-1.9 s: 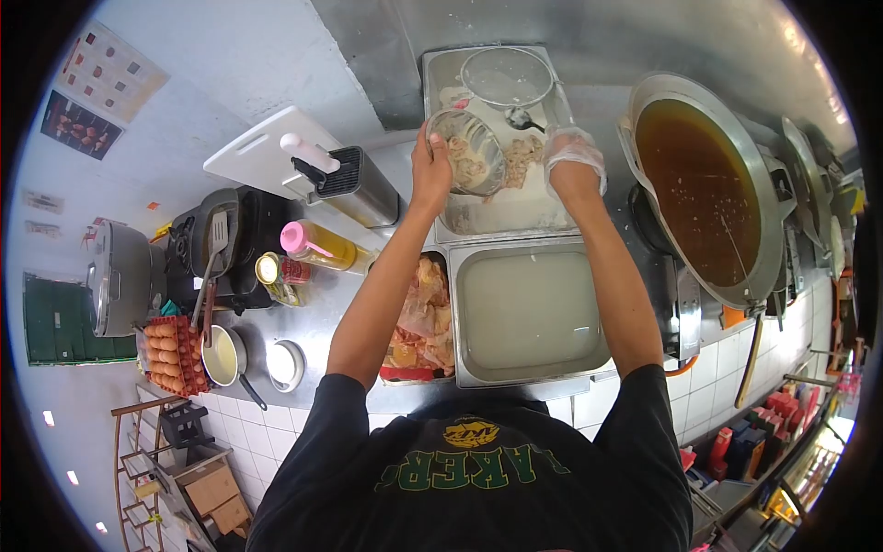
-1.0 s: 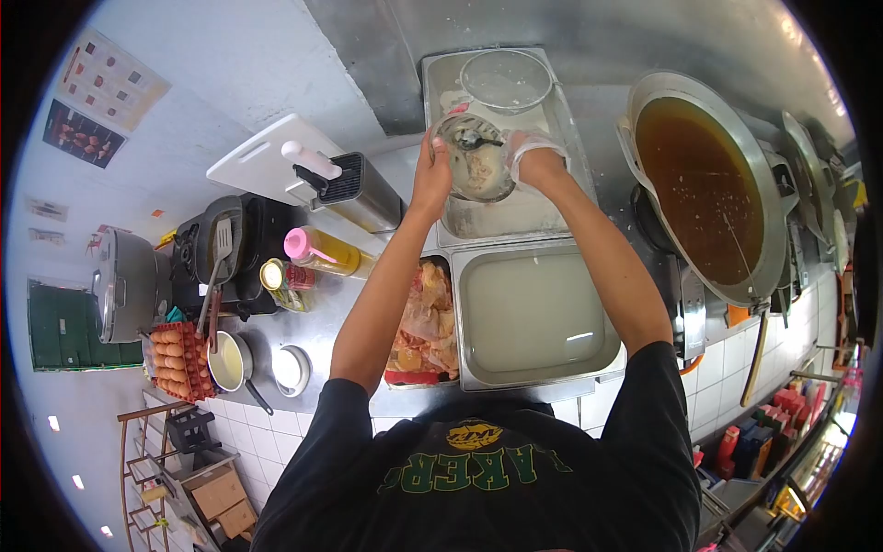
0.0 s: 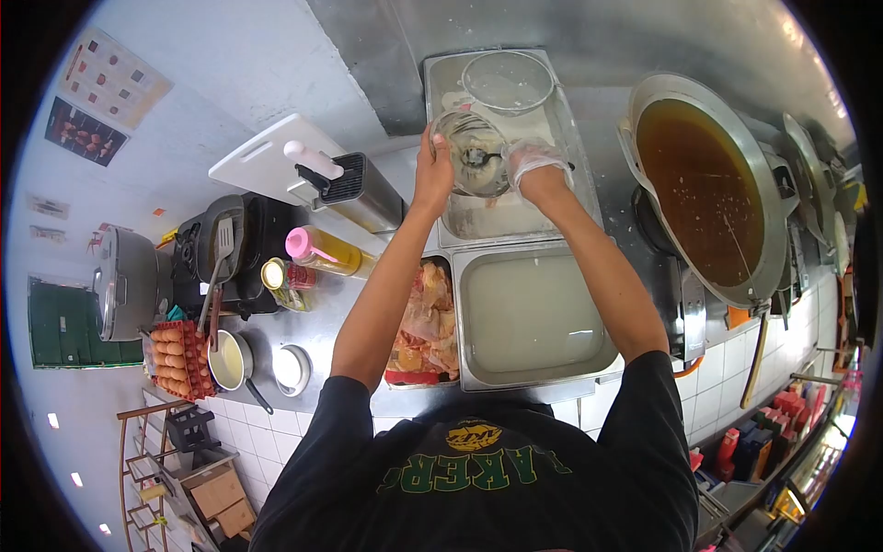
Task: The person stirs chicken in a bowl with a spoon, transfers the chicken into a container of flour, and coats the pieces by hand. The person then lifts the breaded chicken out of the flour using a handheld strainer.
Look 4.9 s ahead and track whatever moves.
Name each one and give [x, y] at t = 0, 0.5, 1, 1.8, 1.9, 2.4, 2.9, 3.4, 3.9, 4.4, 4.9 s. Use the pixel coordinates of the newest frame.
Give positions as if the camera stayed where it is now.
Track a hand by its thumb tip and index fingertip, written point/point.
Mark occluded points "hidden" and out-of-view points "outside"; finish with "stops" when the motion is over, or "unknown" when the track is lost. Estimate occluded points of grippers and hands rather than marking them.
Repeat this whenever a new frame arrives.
stainless steel mixing bowl: [472, 155] [467, 152] [468, 151] [469, 148] [469, 147] [468, 147] [472, 155] [455, 158] [430, 228] [332, 354] [330, 353]
metal spoon: [488, 156] [506, 131] [486, 161] [489, 129] [488, 139] [515, 122] [499, 133] [527, 139] [453, 227] [340, 343] [333, 333]
left hand: [439, 134]/[438, 121] [434, 134]/[432, 122] [437, 130]/[435, 119] [436, 129]/[436, 117] [435, 127]/[436, 117] [440, 124]/[437, 114] [433, 137]/[441, 126] [417, 142]/[422, 133] [369, 231]/[382, 209] [310, 380]/[320, 366] [313, 382]/[320, 379]
right hand: [520, 166]/[520, 161] [536, 143]/[540, 142] [521, 165]/[525, 163] [528, 143]/[532, 141] [527, 148]/[531, 146] [544, 139]/[550, 141] [526, 148]/[530, 144] [539, 160]/[544, 157] [454, 216]/[466, 202] [538, 161]/[535, 149] [464, 136]/[466, 121]

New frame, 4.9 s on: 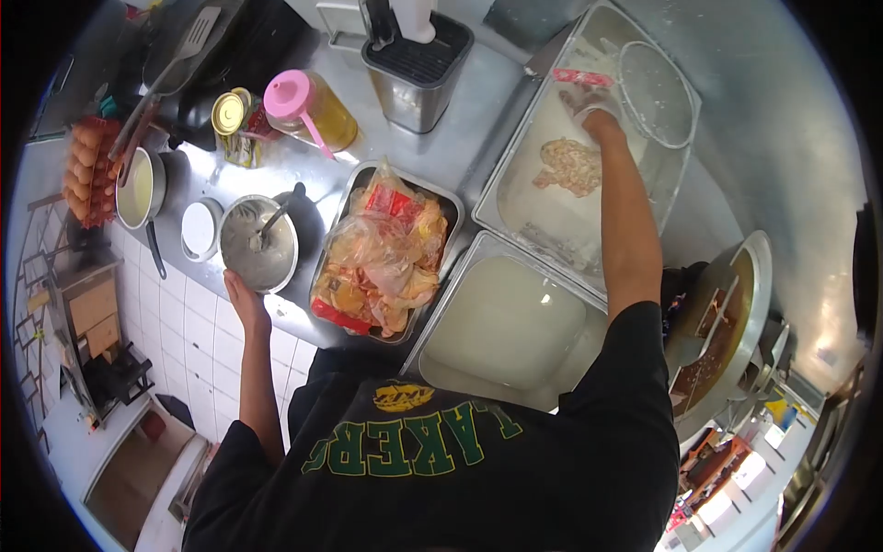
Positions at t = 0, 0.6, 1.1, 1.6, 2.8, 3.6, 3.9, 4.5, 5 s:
left hand: [223, 273]/[232, 261] [250, 364]/[253, 362] [299, 393]/[296, 398] [494, 346]/[501, 309] [586, 73]/[584, 58] stops
right hand: [567, 93]/[578, 79] [599, 129]/[603, 119] [601, 117]/[610, 106] [613, 107]/[619, 95] [589, 137]/[589, 136] [554, 147]/[565, 137] [544, 181]/[542, 164] [570, 138]/[559, 118] [590, 152]/[597, 136]

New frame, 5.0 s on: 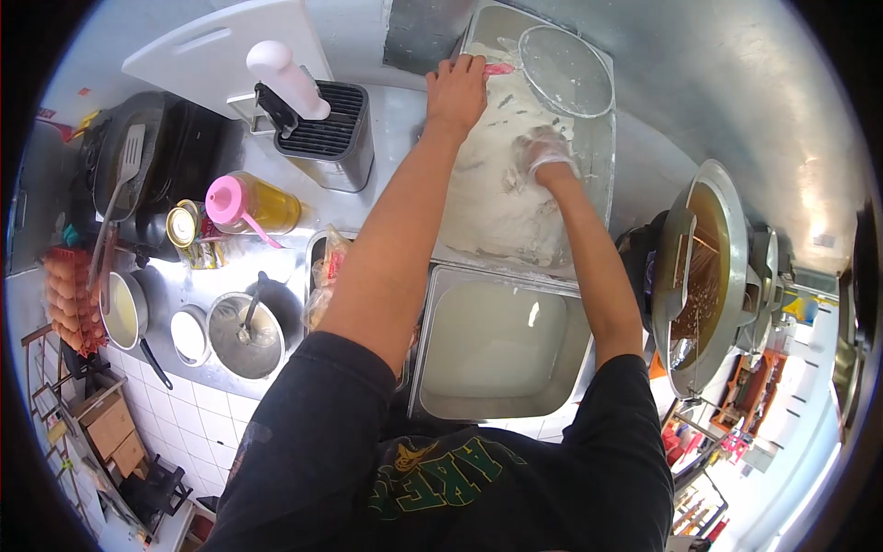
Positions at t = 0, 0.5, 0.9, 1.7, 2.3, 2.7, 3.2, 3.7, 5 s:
right hand: [519, 152]/[520, 133] [532, 140]/[532, 131] [520, 107]/[525, 94] [523, 172]/[524, 160] [503, 164]/[507, 146] [463, 240]/[448, 209] [511, 222]/[506, 183] [497, 227]/[523, 183] [473, 238]/[459, 227]

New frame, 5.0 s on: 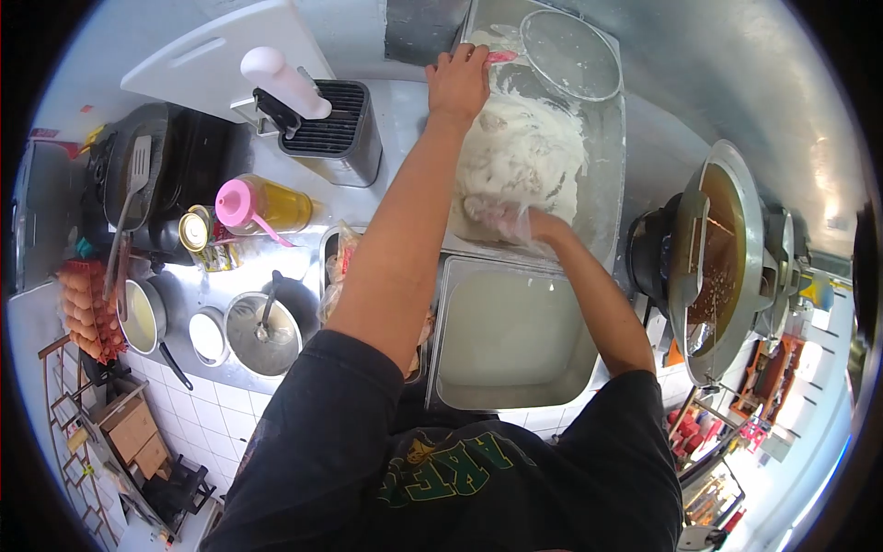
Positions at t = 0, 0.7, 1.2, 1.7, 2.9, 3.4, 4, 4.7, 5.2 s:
right hand: [486, 227]/[471, 217] [504, 178]/[516, 136] [469, 158]/[474, 147] [504, 86]/[511, 70] [503, 215]/[505, 157] [519, 195]/[523, 167] [513, 156]/[509, 141] [457, 161]/[459, 148] [491, 223]/[493, 182]

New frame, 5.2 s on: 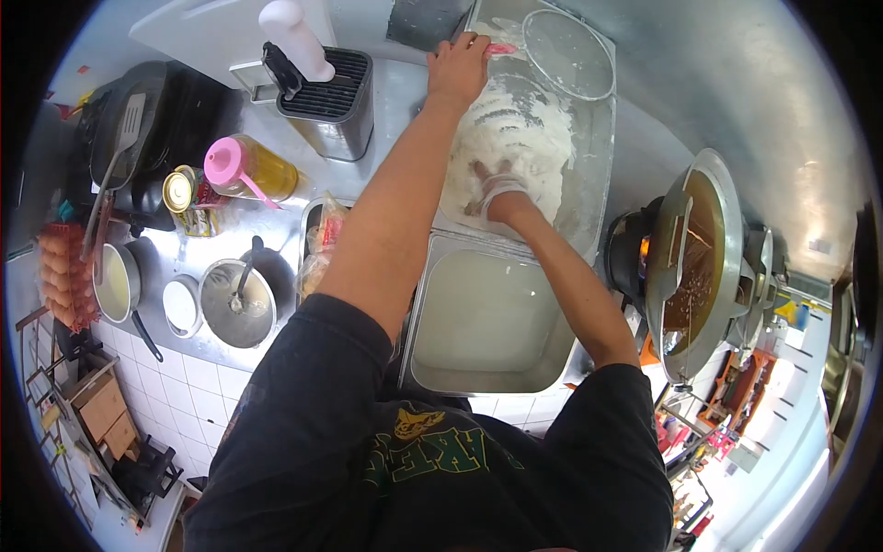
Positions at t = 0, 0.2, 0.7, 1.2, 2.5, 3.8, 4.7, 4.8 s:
right hand: [474, 207]/[480, 167] [483, 211]/[468, 169] [480, 208]/[475, 165] [459, 223]/[483, 195] [528, 168]/[537, 126] [455, 209]/[456, 157] [466, 153]/[466, 145] [458, 181]/[455, 173]

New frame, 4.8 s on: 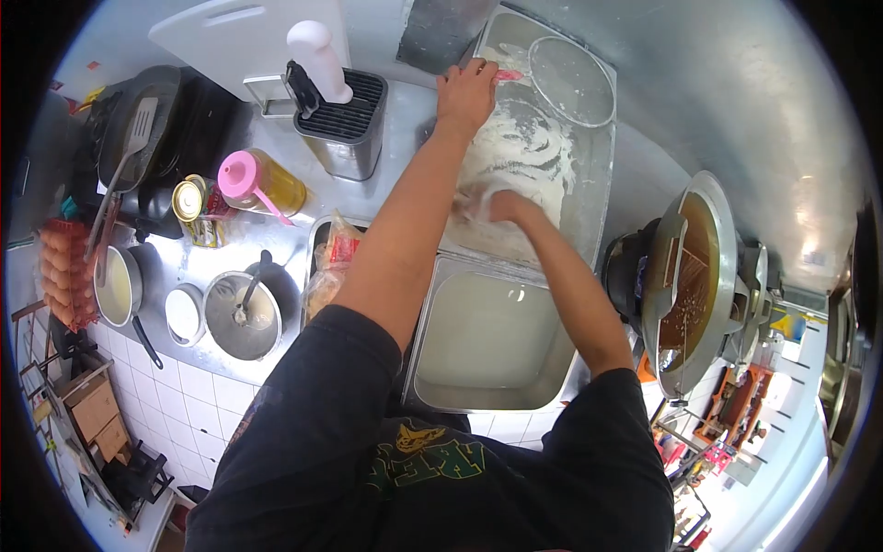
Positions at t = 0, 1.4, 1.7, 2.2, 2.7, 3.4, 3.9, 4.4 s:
right hand: [463, 204]/[460, 196] [493, 221]/[496, 176] [492, 228]/[507, 186] [522, 225]/[536, 189] [467, 233]/[481, 206] [525, 222]/[534, 179] [486, 230]/[508, 181] [516, 210]/[531, 189]

